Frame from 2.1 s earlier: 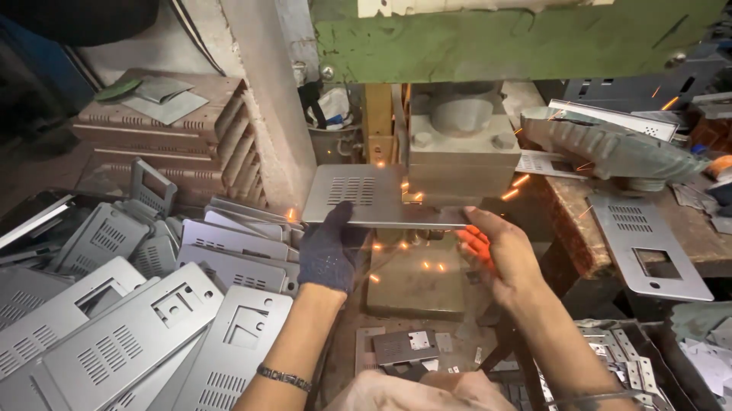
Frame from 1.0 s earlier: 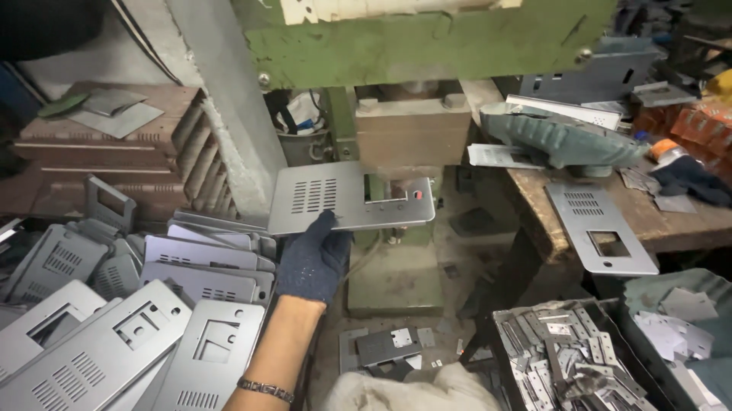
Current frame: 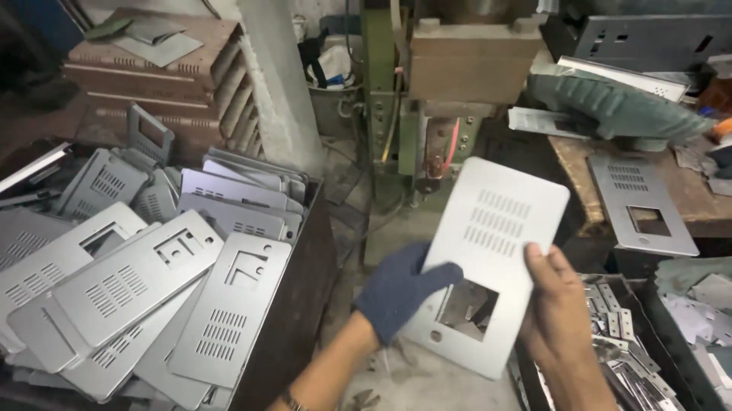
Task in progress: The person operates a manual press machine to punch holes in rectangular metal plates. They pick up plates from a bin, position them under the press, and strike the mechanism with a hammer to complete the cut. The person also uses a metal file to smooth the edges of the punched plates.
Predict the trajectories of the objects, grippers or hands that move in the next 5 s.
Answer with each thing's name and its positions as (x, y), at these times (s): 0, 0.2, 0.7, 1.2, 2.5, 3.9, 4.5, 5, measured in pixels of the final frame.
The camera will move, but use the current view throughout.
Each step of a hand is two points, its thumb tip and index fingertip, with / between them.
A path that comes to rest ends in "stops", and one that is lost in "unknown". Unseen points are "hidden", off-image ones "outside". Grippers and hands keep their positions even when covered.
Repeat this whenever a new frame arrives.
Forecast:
vented metal panel with square cutout: (486, 265) (508, 260) (517, 254) (520, 257) (518, 262) (500, 264) (523, 252) (502, 244)
small square metal plate: hidden hidden hidden hidden hidden outside (670, 287) (507, 282)
left hand: (455, 272)/(451, 258) (462, 296)/(465, 273) (458, 327)/(469, 267) (461, 314)/(473, 288) (471, 310)/(478, 292) (458, 314)/(466, 290) (481, 309)/(484, 286) (470, 307)/(468, 280)
right hand: (532, 248)/(518, 239) (561, 239)/(544, 231) (572, 233)/(553, 225) (580, 233)/(552, 221) (691, 383)/(728, 380) outside outside/(716, 286) (529, 272)/(523, 263)

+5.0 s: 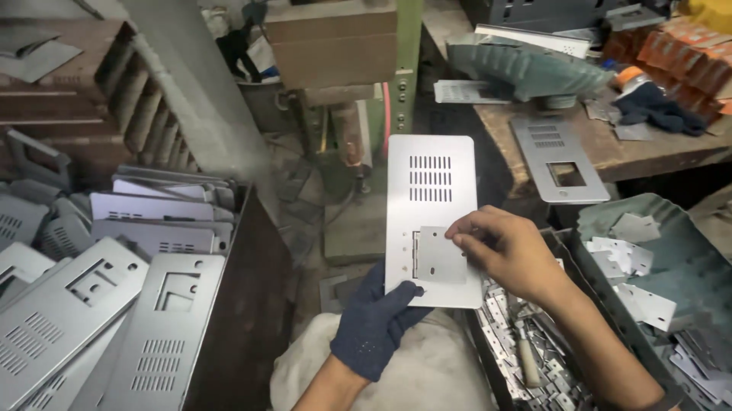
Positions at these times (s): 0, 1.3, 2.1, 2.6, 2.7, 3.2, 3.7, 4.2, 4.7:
vented metal panel with square cutout: (433, 219) (412, 234) (423, 221) (398, 149) (381, 146) (371, 146) (370, 153) (365, 138) (369, 137)
small square metal plate: (441, 256) (411, 269) (418, 257) (401, 171) (388, 158) (374, 151) (373, 151) (370, 150) (374, 143)
left hand: (410, 286)/(408, 260) (380, 287)/(386, 268) (386, 272)/(390, 260) (366, 185)/(371, 176) (352, 174)/(355, 171) (343, 164)/(348, 159) (328, 169)/(335, 162) (331, 183)/(332, 162) (328, 163)/(342, 158)
right hand: (460, 243)/(455, 235) (438, 251)/(443, 234) (447, 244)/(453, 225) (434, 150)/(440, 138) (413, 137)/(421, 131) (395, 126)/(409, 117) (403, 130)/(404, 123) (394, 127)/(396, 109) (397, 123)/(395, 120)

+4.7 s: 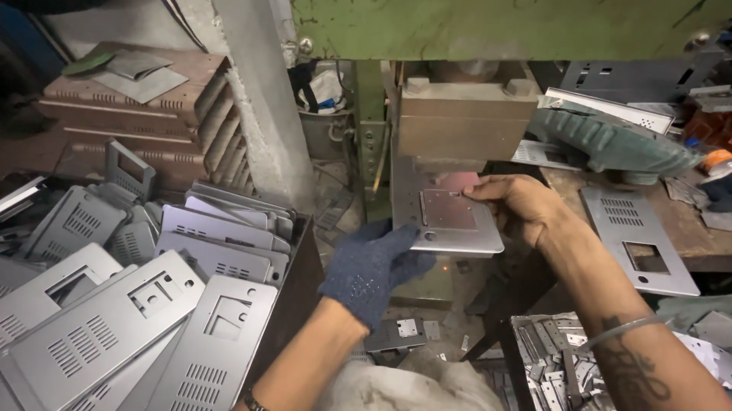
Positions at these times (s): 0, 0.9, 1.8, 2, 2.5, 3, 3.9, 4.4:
vented metal panel with square cutout: (444, 203) (441, 214) (438, 202) (440, 204) (440, 195) (446, 213) (524, 264) (550, 301)
small square metal plate: (448, 210) (447, 211) (445, 206) (447, 205) (446, 194) (450, 206) (514, 312) (502, 359)
left hand: (407, 230)/(418, 224) (402, 225)/(410, 215) (403, 233)/(404, 208) (405, 230)/(408, 207) (401, 211)/(407, 202) (403, 208)/(410, 204) (440, 324)/(449, 296) (484, 341)/(447, 315)
right hand: (470, 190)/(468, 186) (476, 174)/(479, 169) (472, 182)/(471, 163) (473, 176)/(477, 165) (477, 173)/(483, 170) (477, 166)/(469, 160) (569, 306)/(562, 275) (560, 374)/(577, 344)

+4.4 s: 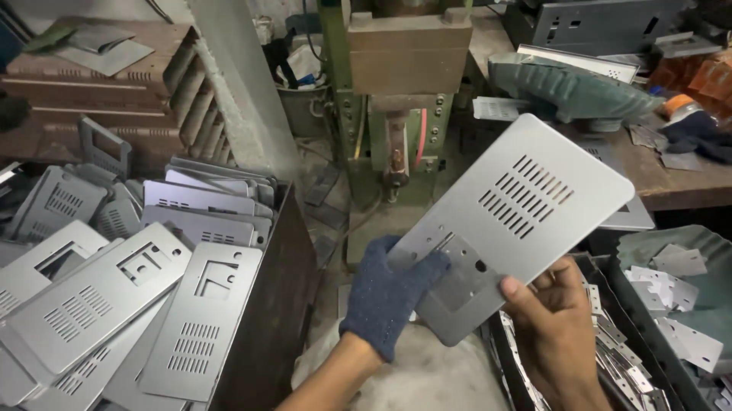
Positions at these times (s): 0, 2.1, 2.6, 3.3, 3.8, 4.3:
vented metal panel with square cutout: (508, 228) outside outside hidden hidden hidden
hammer with dark handle: hidden (597, 353) (597, 364) (556, 288) (410, 176) (396, 183)
right hand: (509, 280)/(525, 255) outside (590, 396)/(611, 376) (561, 322)/(567, 320) (425, 229)/(436, 183) (424, 231)/(416, 186)

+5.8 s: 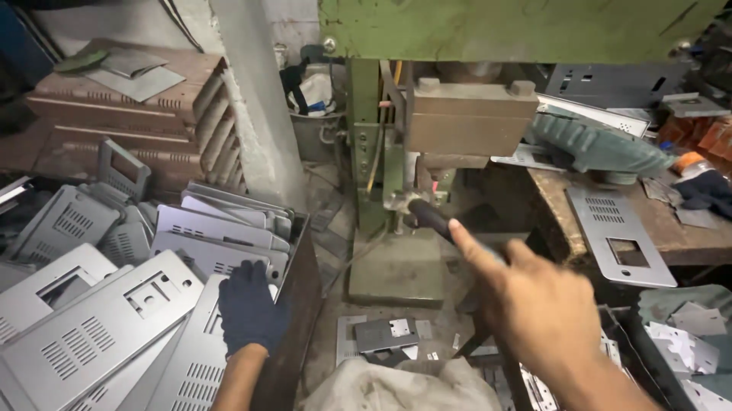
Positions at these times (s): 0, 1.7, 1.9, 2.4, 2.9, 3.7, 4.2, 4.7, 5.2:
hammer with dark handle: (444, 227) (479, 251) (492, 253) (584, 360) outside stops
vented metal panel with square cutout: (209, 354) (209, 354) (209, 354) (209, 354) (220, 360) (190, 356) (398, 364) (410, 397) (419, 395)
small metal hinge: hidden hidden hidden hidden hidden hidden (488, 308) (474, 319) (459, 332)
left hand: (287, 294)/(260, 264) (286, 293)/(261, 266) (286, 292)/(261, 265) (215, 304)/(175, 275) (215, 319)/(184, 311) (163, 278)/(169, 260) (388, 292)/(383, 275) (409, 335)/(404, 326) (419, 330)/(414, 321)
right hand: (495, 290)/(456, 223) (448, 288)/(478, 253) (446, 290)/(477, 254) unknown

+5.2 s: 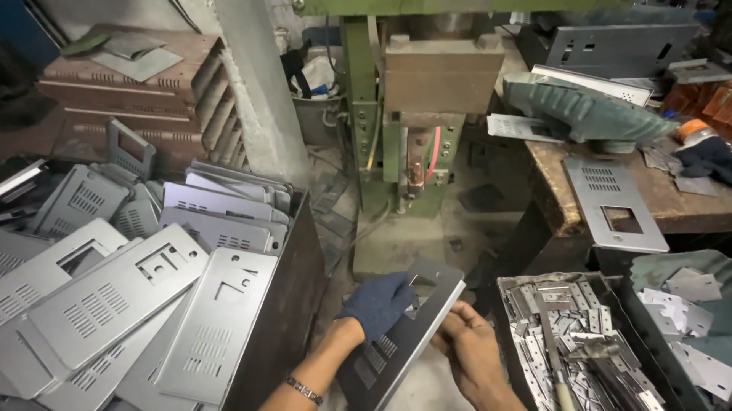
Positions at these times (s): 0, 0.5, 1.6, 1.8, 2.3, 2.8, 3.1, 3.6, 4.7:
vented metal panel with square cutout: (400, 336) (405, 335) (403, 327) (402, 326) (428, 274) (387, 252) (397, 248) (399, 244) (388, 219)
small metal hinge: (448, 293) (430, 305) (431, 301) (430, 302) (466, 272) (429, 267) (439, 272) (443, 265) (435, 235)
left hand: (410, 291)/(405, 284) (420, 294)/(415, 285) (418, 286)/(413, 278) (417, 287)/(413, 277) (443, 348)/(440, 334) (399, 286)/(401, 270) (403, 285)/(406, 270) (398, 272)/(404, 256) (391, 246)/(392, 229)
right hand: (440, 312)/(436, 303) (437, 316)/(430, 300) (459, 315)/(441, 302) (454, 319)/(442, 305) (481, 298)/(473, 286) (471, 293)/(457, 288) (474, 294)/(463, 282) (479, 289)/(468, 273) (479, 256)/(472, 250)

